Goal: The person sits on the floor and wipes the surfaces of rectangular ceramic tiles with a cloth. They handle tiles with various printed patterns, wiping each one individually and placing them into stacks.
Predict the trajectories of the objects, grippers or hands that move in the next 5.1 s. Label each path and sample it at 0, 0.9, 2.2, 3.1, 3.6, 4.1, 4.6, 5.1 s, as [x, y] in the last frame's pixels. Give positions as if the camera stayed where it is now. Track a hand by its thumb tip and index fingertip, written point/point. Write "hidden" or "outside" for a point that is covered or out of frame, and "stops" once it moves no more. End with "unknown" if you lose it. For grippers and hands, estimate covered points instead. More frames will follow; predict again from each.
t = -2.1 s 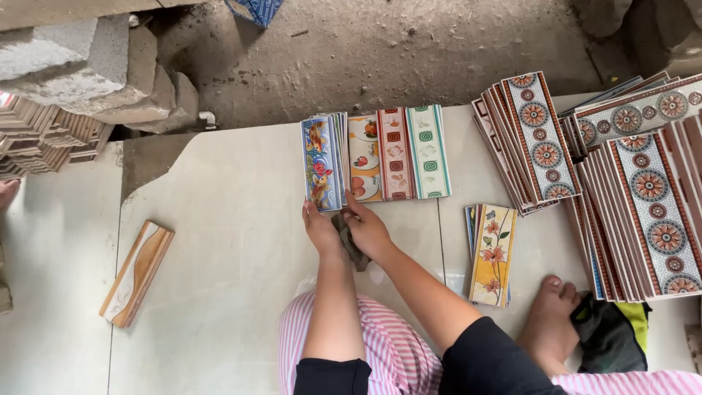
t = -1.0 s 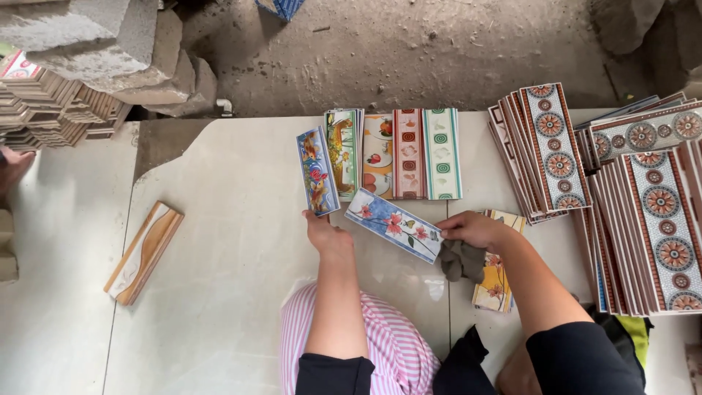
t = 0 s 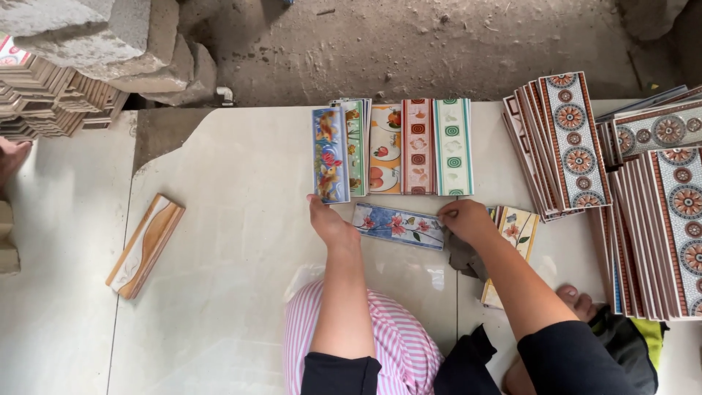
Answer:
olive-grey cloth: [464, 257] [424, 269] [392, 216] stops
tile bunch topped by blue fish tile: [330, 155] [341, 150] [336, 145] [330, 144] [331, 144] [323, 143] [325, 143] [315, 142]
blue tile with pink flowers: [399, 226] [388, 207] stops
left hand: [313, 189]/[312, 188] [355, 181]/[321, 176] [361, 175]/[320, 164] [354, 166]/[316, 162] [354, 171]/[315, 163] [351, 169]/[312, 165] [357, 176]/[309, 163] [348, 173]/[303, 164]
right hand: [444, 218]/[440, 213] [404, 250]/[413, 244] [359, 163]/[364, 163] [348, 167]/[365, 159] [349, 166]/[359, 158] [363, 168]/[373, 158] stops

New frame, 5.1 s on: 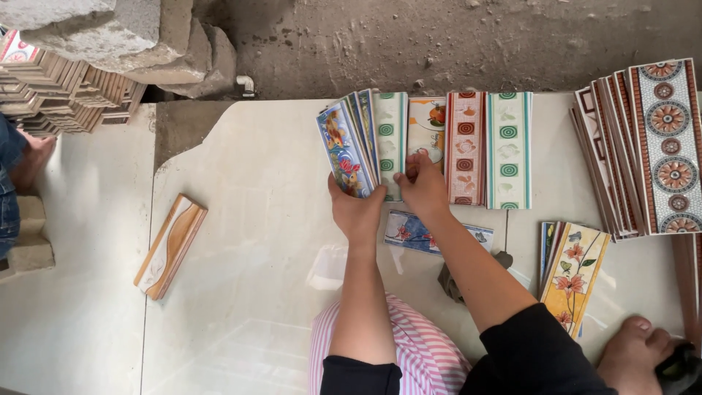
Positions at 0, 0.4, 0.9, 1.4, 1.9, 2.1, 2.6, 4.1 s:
tile bunch topped by blue fish tile: [347, 149] [343, 144] [354, 144] [353, 145] [349, 143] [339, 145] [339, 143] [332, 144]
blue tile with pink flowers: hidden [392, 149] [392, 149] [392, 149] [389, 142] [406, 181] [424, 242] [416, 223]
white tile with green spirals: [392, 145] [426, 151] [519, 151] [513, 151] stops
green dolphin tile: hidden hidden hidden hidden hidden [379, 119] [379, 119] [388, 136]
left hand: [384, 187]/[332, 173] [386, 183]/[329, 167] [394, 186]/[339, 168] [394, 183]/[339, 166] [391, 180]/[335, 165] [382, 178]/[328, 168] [381, 177]/[328, 167] [380, 172]/[326, 166]
right hand: [397, 176]/[408, 163] [437, 182]/[439, 175] [537, 183]/[545, 178] [523, 190]/[539, 177] [392, 183]/[419, 167] [425, 206]/[435, 191] [457, 241]/[457, 226] [409, 186]/[398, 158]

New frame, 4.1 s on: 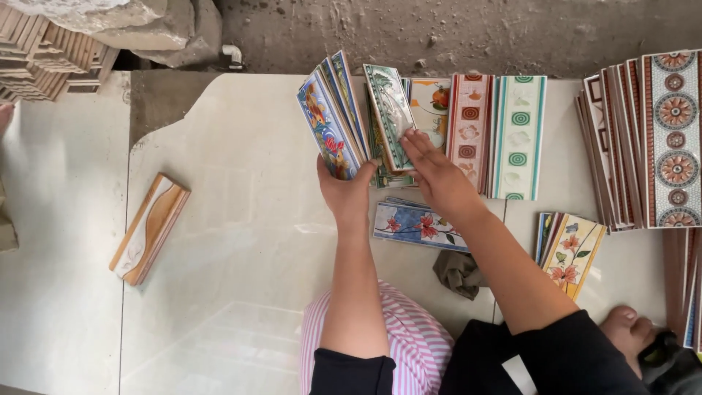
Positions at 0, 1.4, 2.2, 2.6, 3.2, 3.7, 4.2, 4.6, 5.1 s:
olive-grey cloth: [457, 272] [457, 272] [457, 272] [457, 272] [457, 272] [457, 272] [457, 272] [461, 293] [514, 320]
tile bunch topped by blue fish tile: [331, 123] [375, 123] [380, 131] [384, 129] [384, 127] [385, 127] [383, 131] [385, 140] [385, 140]
blue tile with pink flowers: [420, 225] [420, 225] [420, 225] [420, 225] [420, 225] [420, 225] [420, 225] [451, 260] [465, 260]
left hand: [382, 155]/[323, 148] [391, 177]/[347, 139] [378, 148]/[355, 130] [373, 145]/[364, 120] [372, 145]/[366, 120] [371, 143]/[364, 123] [373, 145]/[354, 121] [420, 251]/[432, 215] [430, 251]/[441, 214]
right hand: [411, 172]/[401, 141] [393, 192]/[405, 154] [406, 153]/[421, 119] [398, 143]/[408, 116] [398, 156]/[411, 123] [386, 159]/[405, 124] [417, 197]/[415, 162] [455, 304]/[452, 283] [502, 266]/[508, 255]

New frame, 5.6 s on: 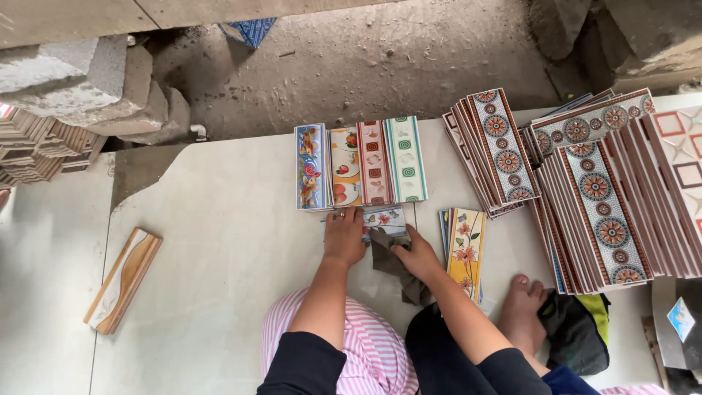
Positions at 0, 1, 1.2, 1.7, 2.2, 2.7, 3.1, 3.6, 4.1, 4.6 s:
olive-grey cloth: [395, 261] [446, 281] [446, 284] [457, 307] [482, 295] [438, 275] [464, 267] [459, 272] [481, 250] [532, 226]
yellow tile with orange flowers: [466, 253] [457, 244] [458, 244] [412, 231] [472, 271] [458, 261] [467, 288] [470, 286] [474, 299] [479, 307]
left hand: [361, 243]/[361, 212] [442, 283]/[428, 262] [436, 282]/[422, 263] [405, 259]/[439, 240] [432, 262]/[478, 256] [417, 259]/[447, 248] [425, 267]/[492, 286] [437, 269]/[479, 283] [455, 277]/[505, 318] [455, 276]/[516, 315]
right hand: [393, 245]/[408, 227] [450, 282]/[483, 262] [451, 282]/[483, 263] [421, 293]/[453, 257] [505, 285]/[514, 277] [461, 301]/[437, 273] [491, 288]/[473, 258] [482, 320]/[465, 310] [475, 301]/[479, 285] [489, 257]/[492, 244]

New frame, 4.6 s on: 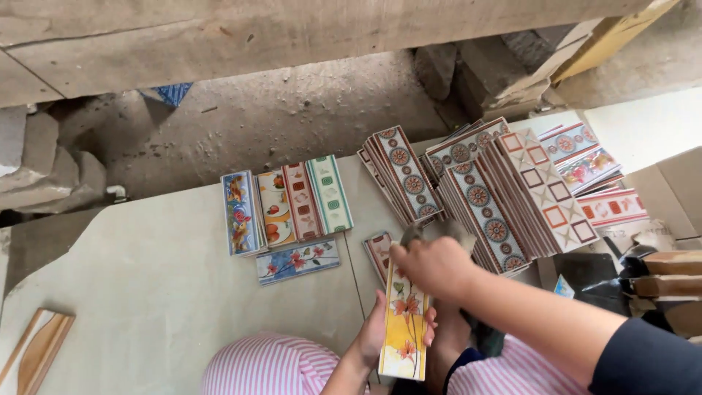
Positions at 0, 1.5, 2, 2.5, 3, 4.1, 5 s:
olive-grey cloth: [430, 233] [393, 260] [394, 240] [408, 230] [413, 244] [351, 248] [367, 248]
yellow tile with orange flowers: [407, 313] [397, 314] [392, 305] [400, 311] [400, 314] [374, 320] [386, 332]
left hand: [379, 288]/[432, 311] [360, 288]/[421, 319] [353, 284]/[416, 311] [365, 288]/[423, 303] [370, 291]/[426, 312] [344, 282]/[379, 271] [338, 291]/[364, 291]
right hand: [404, 266]/[405, 254] [400, 312]/[389, 294] [403, 286]/[393, 274] [406, 261]/[403, 252] [406, 276]/[402, 256] [370, 326]/[349, 287] [359, 295]/[364, 245]

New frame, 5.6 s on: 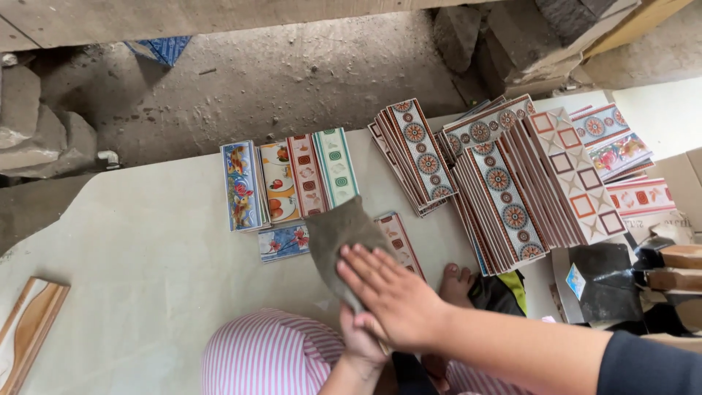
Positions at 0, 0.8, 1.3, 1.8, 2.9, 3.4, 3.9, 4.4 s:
olive-grey cloth: [342, 239] [354, 225] [357, 245] [373, 223] [357, 224] [386, 225] [417, 227] [423, 218]
yellow tile with orange flowers: [393, 325] [399, 337] [397, 331] [394, 325] [389, 297] [419, 303] [400, 291] [401, 293]
left hand: [336, 277]/[363, 277] [358, 271]/[388, 273] [369, 262]/[400, 263] [374, 258]/[407, 261] [360, 277]/[411, 275] [399, 280]/[445, 286] [372, 278]/[419, 273] [374, 278]/[421, 289]
right hand: [349, 323]/[339, 265] [354, 276]/[360, 225] [348, 340]/[355, 282] [360, 306]/[370, 235] [355, 264]/[365, 205] [408, 220]/[441, 235] [418, 236]/[413, 214] [425, 261]/[406, 238]

